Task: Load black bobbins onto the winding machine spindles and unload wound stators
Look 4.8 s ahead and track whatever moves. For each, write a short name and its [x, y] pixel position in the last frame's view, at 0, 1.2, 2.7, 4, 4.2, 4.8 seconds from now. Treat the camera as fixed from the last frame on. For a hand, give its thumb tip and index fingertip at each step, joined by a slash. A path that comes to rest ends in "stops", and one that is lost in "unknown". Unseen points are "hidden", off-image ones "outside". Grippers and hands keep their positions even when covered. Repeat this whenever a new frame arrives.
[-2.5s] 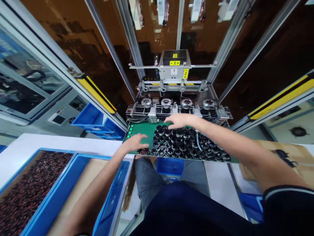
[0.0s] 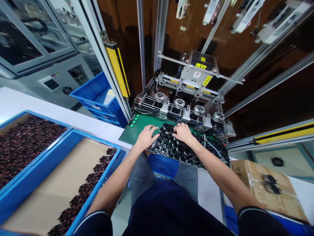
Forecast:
black bobbin with steel core: [156, 133] [166, 107] [188, 137] [171, 109] [168, 104] [167, 106]
black bobbin with steel core: [176, 130] [189, 113] [205, 141] [193, 114] [194, 108] [191, 106]
left hand: [158, 135]/[158, 129] [168, 111]/[166, 104] [192, 137]/[192, 131] [175, 112]/[172, 106] [172, 109]/[170, 102] [170, 112]/[167, 103]
right hand: [173, 134]/[174, 132] [186, 114]/[189, 110] [209, 145]/[202, 132] [191, 116]/[193, 110] [189, 112]/[193, 106] [187, 106]/[191, 101]

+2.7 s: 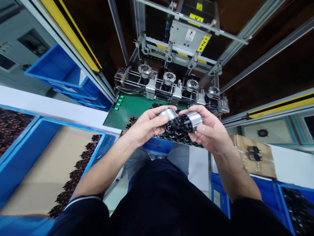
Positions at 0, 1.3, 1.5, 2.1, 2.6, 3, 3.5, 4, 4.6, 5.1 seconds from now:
black bobbin with steel core: [169, 117] [157, 84] [154, 78] [153, 81] [127, 98] [126, 97] [127, 98] [140, 58] [146, 65] [146, 67]
black bobbin with steel core: [192, 121] [183, 89] [186, 82] [183, 79] [172, 73] [171, 74] stops
left hand: [173, 118]/[177, 110] [162, 88]/[158, 81] [160, 85]/[157, 76] [156, 88]/[153, 78] [127, 99]/[128, 95] [126, 100]/[127, 97] [125, 101]/[129, 99] [135, 101]/[136, 102] [137, 105]/[138, 106] [138, 106]/[139, 107]
right hand: [195, 127]/[190, 111] [181, 92]/[184, 85] [180, 88]/[185, 81] [177, 80]/[183, 74] [172, 80]/[171, 71] [170, 81]/[171, 72] [141, 91]/[140, 80] [141, 67]/[138, 58] [148, 70]/[146, 62] [146, 70]/[147, 62]

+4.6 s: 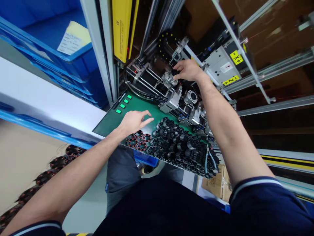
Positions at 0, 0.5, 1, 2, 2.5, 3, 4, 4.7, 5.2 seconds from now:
black bobbin with steel core: hidden hidden hidden [187, 128] [197, 115] [233, 139] [265, 183] [229, 144] [198, 114]
black bobbin with steel core: hidden hidden hidden [219, 139] [220, 130] [268, 161] outside [258, 158] [220, 128]
left hand: [153, 119]/[150, 118] [153, 120]/[150, 118] [153, 120]/[149, 118] [192, 135]/[193, 120] [200, 122]/[199, 113] [245, 146]/[234, 132] [293, 198]/[264, 176] [244, 153]/[229, 138] [203, 122]/[199, 111]
right hand: [172, 80]/[173, 71] [171, 79]/[173, 70] [167, 95]/[173, 75] [211, 140]/[213, 132] [214, 131]/[215, 126] [268, 162]/[251, 146] [304, 206]/[275, 175] [254, 157]/[241, 145] [214, 129]/[216, 123]

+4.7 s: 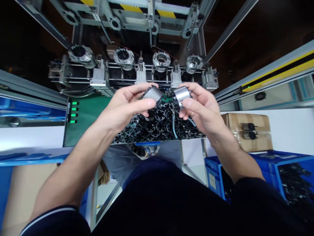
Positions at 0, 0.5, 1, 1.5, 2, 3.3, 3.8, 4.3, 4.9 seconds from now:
black bobbin with steel core: [153, 98] [139, 74] [136, 83] [111, 146] [108, 146] [156, 41] [161, 56] [160, 60] [160, 60]
black bobbin with steel core: [181, 98] [182, 73] [200, 52] [197, 58] [196, 58] hidden hidden [194, 62] [194, 62]
left hand: [161, 102]/[158, 87] [148, 82]/[140, 69] [148, 93]/[139, 76] [116, 149]/[110, 137] [113, 148]/[104, 138] [91, 61]/[63, 38] [91, 76]/[70, 43] [95, 77]/[69, 43] [123, 77]/[111, 45]
right hand: [179, 100]/[179, 87] [176, 79]/[179, 67] [191, 58]/[198, 41] [196, 66]/[194, 54] [196, 65]/[193, 53] [152, 54]/[151, 37] [163, 61]/[157, 51] [166, 80]/[161, 52] [200, 75]/[198, 52]

